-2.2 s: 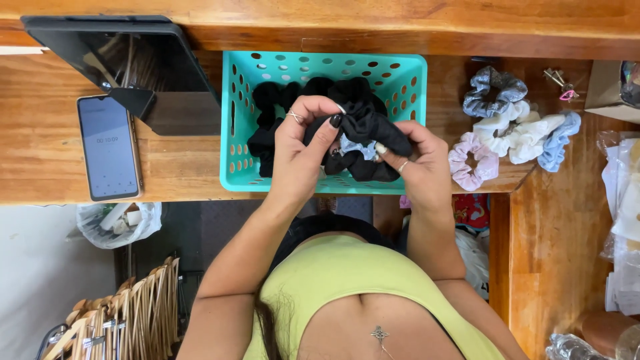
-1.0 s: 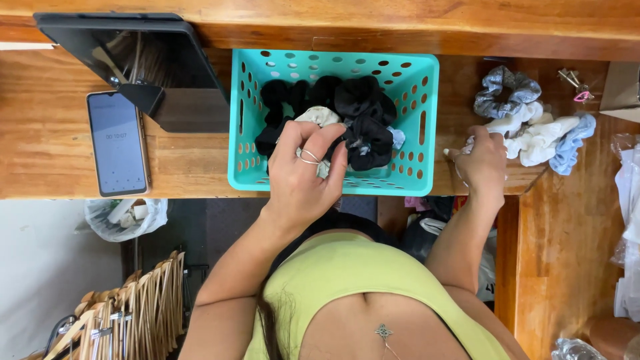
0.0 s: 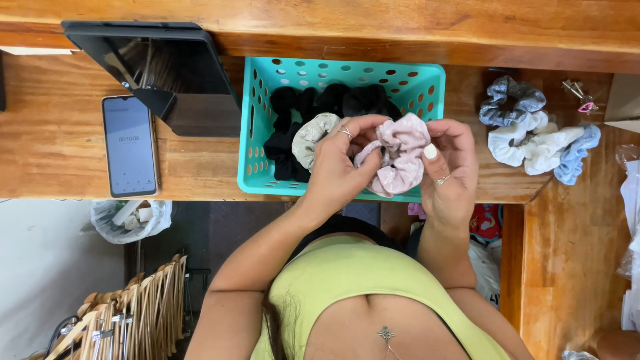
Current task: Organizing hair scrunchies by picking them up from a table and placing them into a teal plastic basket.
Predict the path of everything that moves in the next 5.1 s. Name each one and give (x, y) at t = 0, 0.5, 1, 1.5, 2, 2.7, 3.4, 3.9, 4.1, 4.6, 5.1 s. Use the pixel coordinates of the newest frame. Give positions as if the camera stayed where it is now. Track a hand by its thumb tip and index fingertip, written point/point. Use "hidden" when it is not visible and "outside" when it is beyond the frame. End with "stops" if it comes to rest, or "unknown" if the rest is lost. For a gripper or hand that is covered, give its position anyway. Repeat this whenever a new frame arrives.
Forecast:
pale pink scrunchie: (398, 153) (391, 156) (377, 161) (370, 158) (358, 146) stops
sparkly silver scrunchie: (511, 102) (511, 102) (511, 102) (511, 102) (511, 102) (502, 95) (418, 134) (361, 141) (328, 121) (298, 95) (298, 95)
white scrunchie: (514, 139) (514, 139) (514, 139) (514, 139) (514, 139) (514, 139) (514, 139) (514, 139) (514, 139) (509, 140) (522, 128)
left hand: (380, 150)/(387, 120) (380, 153)/(382, 116) (352, 164)/(364, 117) (340, 147)/(347, 144) (329, 142)/(326, 116) (348, 144)/(352, 139) (399, 155)/(375, 93) (322, 135)/(316, 113) (300, 119)/(297, 99) (356, 161)/(355, 137) (356, 162)/(347, 142)
right hand: (428, 151)/(433, 126) (390, 152)/(406, 135) (399, 146)/(415, 134) (387, 151)/(398, 134) (497, 118)/(506, 119) (490, 114)/(488, 92) (450, 135)/(467, 125) (405, 136)/(421, 120) (420, 124)/(436, 100) (515, 143)/(521, 132) (518, 146)/(526, 137)

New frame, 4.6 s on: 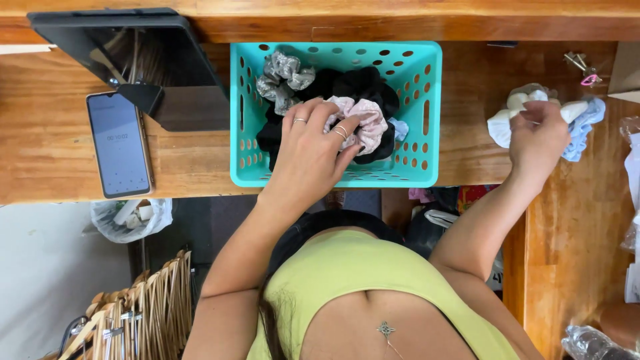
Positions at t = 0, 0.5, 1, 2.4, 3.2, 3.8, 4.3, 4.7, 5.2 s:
white scrunchie: (513, 115) (526, 101) (399, 120) (395, 86) stops
white scrunchie: (572, 112) (572, 112) (572, 112) (596, 101) (403, 142) (405, 148) stops
beige patterned scrunchie: (534, 97) (534, 97) (534, 97) (534, 97) (534, 97) (534, 97) (533, 100) (625, 85) (451, 156)
left hand: (355, 145)/(353, 120) (355, 146)/(345, 125) (372, 131)/(357, 88) (418, 156)/(401, 97) (378, 141)/(366, 97) (414, 185)/(375, 143) (417, 172)/(390, 148) (410, 161)/(401, 149) (428, 160)/(414, 103)
right hand: (519, 118)/(525, 106) (522, 121)/(531, 111) (438, 129)/(451, 111) (564, 131)/(583, 114) (432, 134)/(445, 119) (536, 120)/(562, 103) (542, 118)/(551, 112) (585, 109)/(601, 118) (441, 149)/(462, 125)

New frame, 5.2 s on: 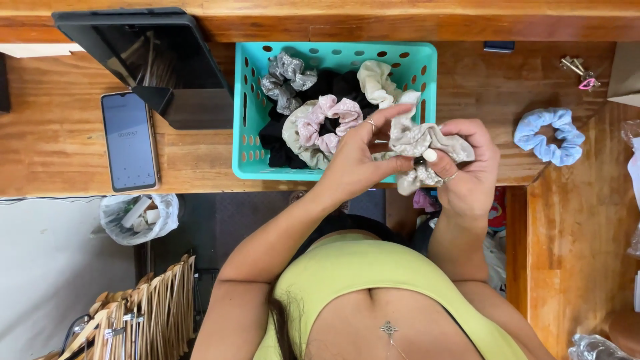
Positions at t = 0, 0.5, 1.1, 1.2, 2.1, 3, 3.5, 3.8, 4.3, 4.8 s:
pale pink scrunchie: (330, 123) (330, 123) (330, 123) (330, 123) (330, 123) (330, 123) (330, 123) (323, 132) (364, 137) (444, 129)
beige patterned scrunchie: (428, 152) (389, 142) (326, 141) (309, 142) (278, 125) stops
light blue floral scrunchie: (549, 136) (549, 136) (549, 136) (549, 136) (507, 103) (374, 136) (295, 127) (303, 139) (279, 145) (279, 145)
left hand: (416, 162)/(403, 108) (372, 135)/(366, 130) (326, 134)/(336, 111) (311, 133)/(310, 99) (354, 143)/(353, 116) (346, 124)/(333, 90) (255, 129)/(280, 100) (301, 134)/(309, 122) (360, 142)/(336, 90) (389, 152)/(393, 113)
right hand: (430, 152)/(450, 130) (429, 139)/(434, 124) (454, 114)/(472, 86) (495, 109)/(517, 92) (525, 131)/(547, 112) (422, 134)/(427, 124) (379, 127)/(369, 121) (359, 136)/(347, 129) (398, 140)/(408, 134) (478, 125)/(499, 128)

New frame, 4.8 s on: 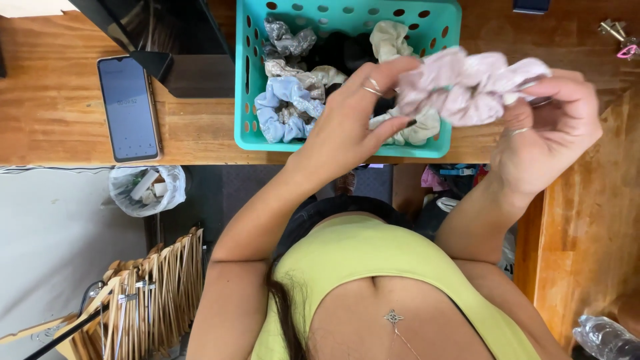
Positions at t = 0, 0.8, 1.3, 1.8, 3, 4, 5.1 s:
pale pink scrunchie: (470, 88) (489, 60) stops
white scrunchie: (412, 127) (412, 127) (403, 93) (566, 55) (534, 67) stops
beige patterned scrunchie: (287, 73) (287, 73) (287, 73) (287, 73) (287, 73) hidden (390, 108)
light blue floral scrunchie: (286, 109) (286, 109) (286, 109) (315, 114) (399, 104) (486, 94) (486, 94)
left hand: (404, 117)/(412, 70) (361, 113)/(364, 121) (365, 98)/(358, 97) (326, 114)/(319, 61) (353, 90)/(353, 86) (319, 82)/(317, 79) (354, 76)/(330, 76)
right hand: (507, 86)/(532, 89) (521, 74)/(532, 47) (429, 92)/(432, 75) (594, 82)/(610, 60) (431, 93)/(453, 77) (528, 79)/(524, 71) (428, 101)/(435, 90)

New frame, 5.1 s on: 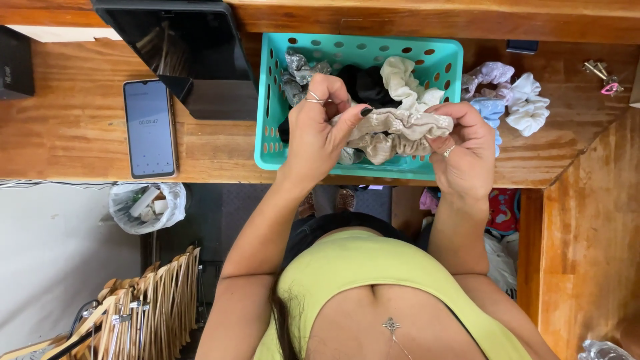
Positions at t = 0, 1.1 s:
beige patterned scrunchie: (397, 133) (470, 112)
left hand: (366, 105)/(344, 104) (360, 118)/(368, 116)
right hand: (431, 128)/(437, 118) (427, 137)/(474, 87)

